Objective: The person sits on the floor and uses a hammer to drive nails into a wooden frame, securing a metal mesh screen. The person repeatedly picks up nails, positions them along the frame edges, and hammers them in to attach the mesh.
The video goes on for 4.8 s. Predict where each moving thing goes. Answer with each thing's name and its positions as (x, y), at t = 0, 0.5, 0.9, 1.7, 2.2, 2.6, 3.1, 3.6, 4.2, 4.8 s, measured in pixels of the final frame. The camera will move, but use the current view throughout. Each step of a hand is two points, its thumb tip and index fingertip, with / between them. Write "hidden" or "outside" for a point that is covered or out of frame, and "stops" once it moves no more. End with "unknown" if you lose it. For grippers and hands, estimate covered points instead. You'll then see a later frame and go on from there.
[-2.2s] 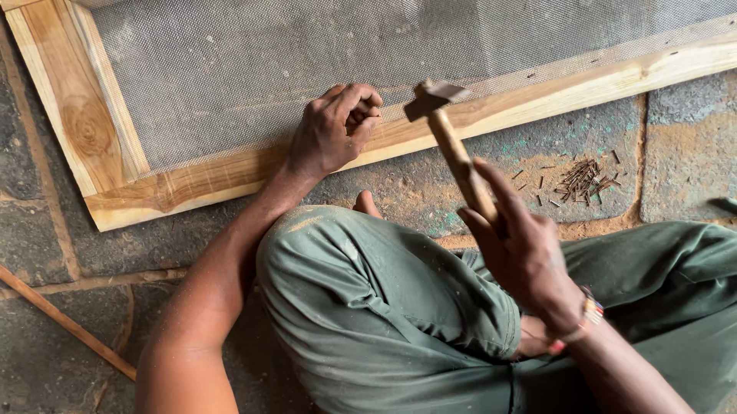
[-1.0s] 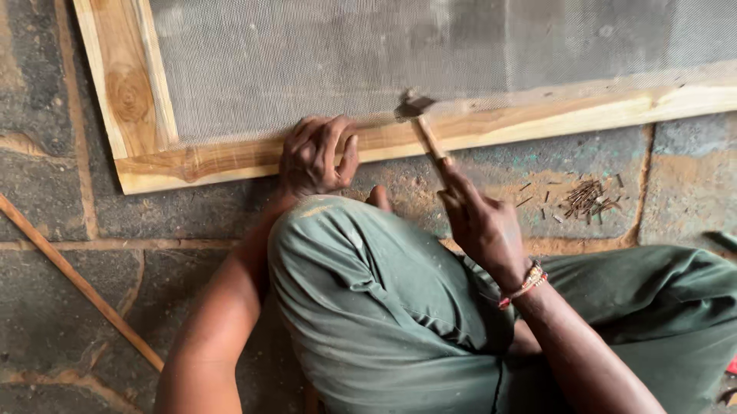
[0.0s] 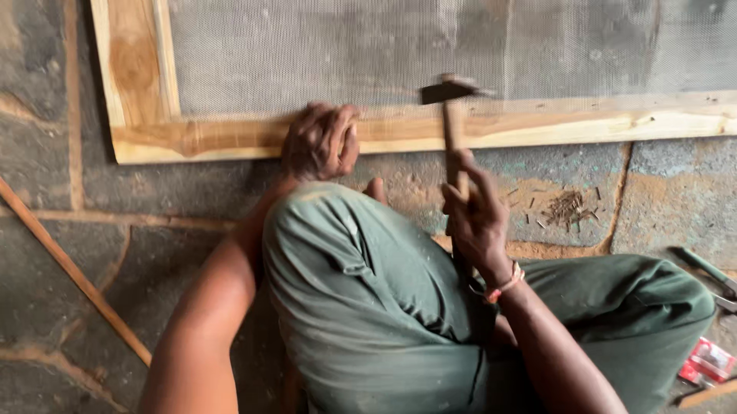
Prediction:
wooden-handled hammer: (454, 144) (441, 148) (420, 151) (478, 235) (478, 235) (478, 235) (478, 235) (478, 235) (471, 229) (467, 229)
wooden frame with metal mesh: (409, 55) (409, 55) (409, 55) (409, 55) (420, 38) (446, 34) (495, 32) stops
small metal nail: hidden hidden hidden hidden hidden hidden (650, 189) (604, 208) (452, 86) hidden
left hand: (348, 135)/(352, 118) (342, 134)/(344, 116) (334, 138)/(339, 123) (195, 108)/(185, 108) (155, 107)/(147, 129) (211, 104)/(198, 133) (390, 100)/(372, 77) (603, 219)/(593, 212) (450, 89)/(444, 91) (442, 87)/(435, 88)
right hand: (440, 195)/(453, 161) (430, 197)/(441, 166) (429, 194)/(431, 162) (574, 206)/(558, 195) (621, 177)/(619, 173) (591, 184)/(593, 183) (663, 187)/(643, 191) (600, 220)/(575, 220) (488, 254)/(495, 226) (486, 255)/(491, 236)

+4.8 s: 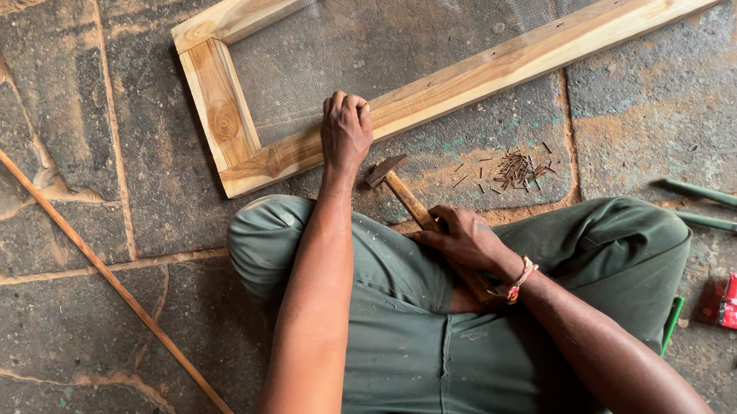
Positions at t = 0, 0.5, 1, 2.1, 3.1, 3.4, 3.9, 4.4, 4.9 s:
wooden-handled hammer: (425, 221) (433, 207) (420, 135) (401, 137) (435, 127) (442, 127) (432, 121) (416, 130) (449, 192)
wooden frame with metal mesh: (420, 46) (420, 46) (420, 46) (420, 46) (409, 42) (411, 41) (409, 43) (400, 54) (428, 27)
left hand: (365, 105)/(360, 108) (361, 105)/(358, 110) (361, 106)/(356, 109) (313, 94)/(305, 88) (256, 138)/(212, 123) (267, 140)/(212, 119) (269, 139)/(215, 118) (264, 142)/(214, 123) (264, 127)/(224, 117)
right hand: (417, 238)/(432, 221) (426, 226)/(429, 211) (416, 176)/(428, 134) (404, 170)/(402, 135) (406, 164)/(415, 124) (410, 167)/(416, 133) (403, 166)/(406, 132) (394, 168)/(382, 137) (428, 211)/(430, 182)

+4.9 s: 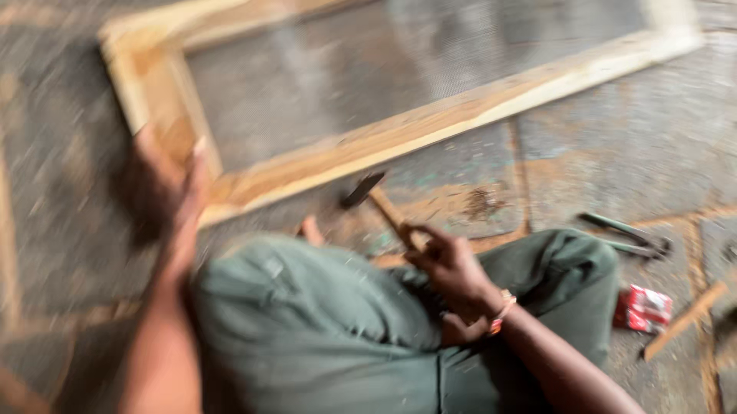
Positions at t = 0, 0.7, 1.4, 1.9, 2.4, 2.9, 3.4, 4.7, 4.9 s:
wooden-handled hammer: (403, 230) (390, 279) (390, 279) (390, 279) (390, 279) (390, 279) (390, 279) (390, 279) (390, 287)
wooden frame with metal mesh: (397, 75) (390, 64) (418, 81) (476, 91) (455, 105) stops
left hand: (202, 146)/(141, 126) (189, 159)/(144, 141) (197, 144)/(153, 129) (252, 135)/(227, 109) (379, 185)/(353, 152) (350, 174)/(322, 148) (355, 174)/(336, 153) (368, 160)/(363, 160) (374, 162)/(368, 159)
right hand: (406, 254)/(404, 224) (395, 155)/(409, 117) outside (483, 138)/(489, 126) (484, 213)/(481, 208) (482, 210)/(464, 208) (475, 213)/(476, 210) (402, 258)/(402, 244) (402, 261)/(402, 249)

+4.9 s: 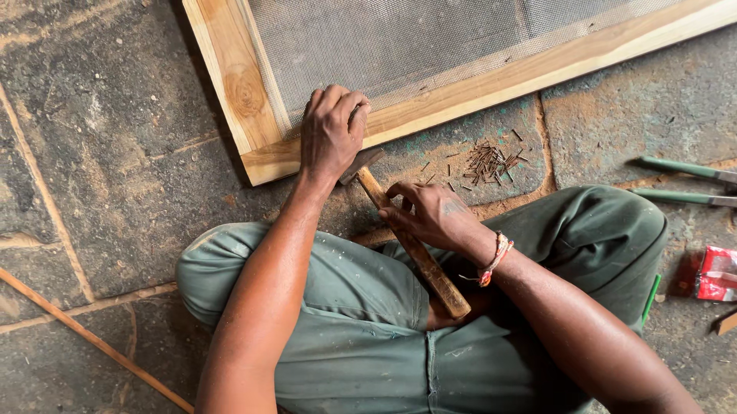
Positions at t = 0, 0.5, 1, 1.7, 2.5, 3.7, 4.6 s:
wooden-handled hammer: (405, 232) (403, 231) (450, 215) (408, 139) (400, 135) (390, 148) (356, 169)
left hand: (366, 109)/(360, 106) (361, 106)/(356, 108) (356, 107)/(354, 109) (361, 102)/(355, 111) (349, 107)/(346, 107) (348, 121)/(346, 116) (339, 118)/(343, 110)
right hand: (384, 214)/(392, 200) (382, 223)/(397, 205) (427, 227)/(430, 209) (405, 180)/(407, 134) (403, 180)/(404, 137) (396, 184)/(402, 140) (392, 186)/(383, 150)

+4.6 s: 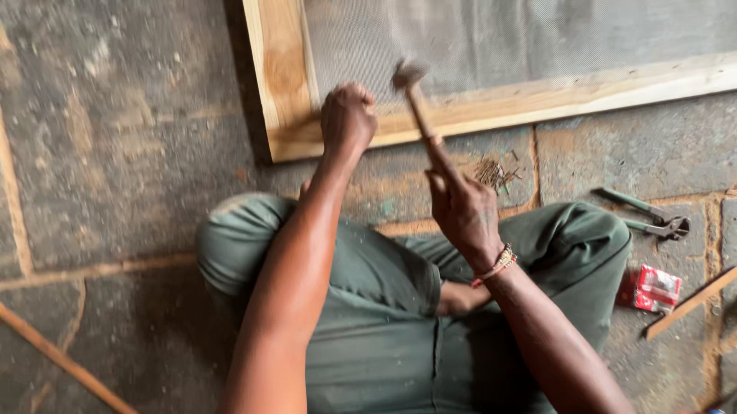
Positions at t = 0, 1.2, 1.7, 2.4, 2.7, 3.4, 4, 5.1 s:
wooden-handled hammer: (431, 136) (449, 215) stops
small metal nail: hidden hidden hidden (478, 141) (484, 143) (339, 45) (356, 75) (354, 78)
left hand: (361, 103)/(368, 96) (355, 95)/(358, 90) (364, 94)/(357, 87) (463, 142)/(462, 135) (479, 147)/(477, 141) (333, 46)/(334, 33) (348, 79)/(351, 76) (345, 83)/(349, 80)
right hand: (430, 167)/(437, 130) (518, 151)/(519, 147) (487, 157)/(491, 147) (488, 147)/(489, 138) (483, 149)/(494, 137) (363, 135)/(380, 79) (356, 132)/(370, 75) (354, 137)/(369, 79)

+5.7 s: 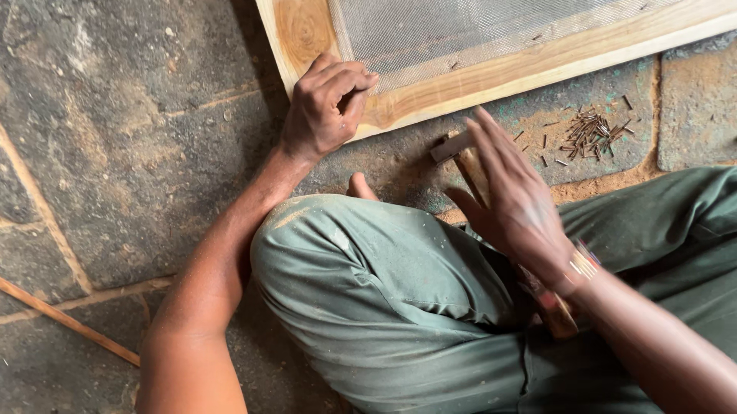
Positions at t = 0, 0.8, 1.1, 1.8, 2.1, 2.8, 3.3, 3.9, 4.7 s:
wooden-handled hammer: (497, 219) (439, 130) (434, 126) (429, 134) (424, 138) (422, 139) (452, 125) (435, 140) (417, 133)
small metal nail: (378, 78) (372, 79) hidden hidden hidden hidden (366, 92) hidden hidden
left hand: (367, 84)/(368, 83) (367, 80)/(353, 57) (362, 81)/(350, 55) (328, 65)/(305, 29) (328, 73)/(304, 28) (326, 73)/(305, 29) (317, 74)/(299, 32) (313, 75)/(296, 36) (319, 66)/(306, 31)
right hand: (449, 194)/(475, 123) (445, 169)/(453, 118) (441, 169)/(445, 129) (440, 176)/(446, 134) (432, 180)/(439, 140) (436, 178)/(440, 140) (440, 170)/(450, 134) (434, 172)/(437, 140) (432, 180)/(427, 139)

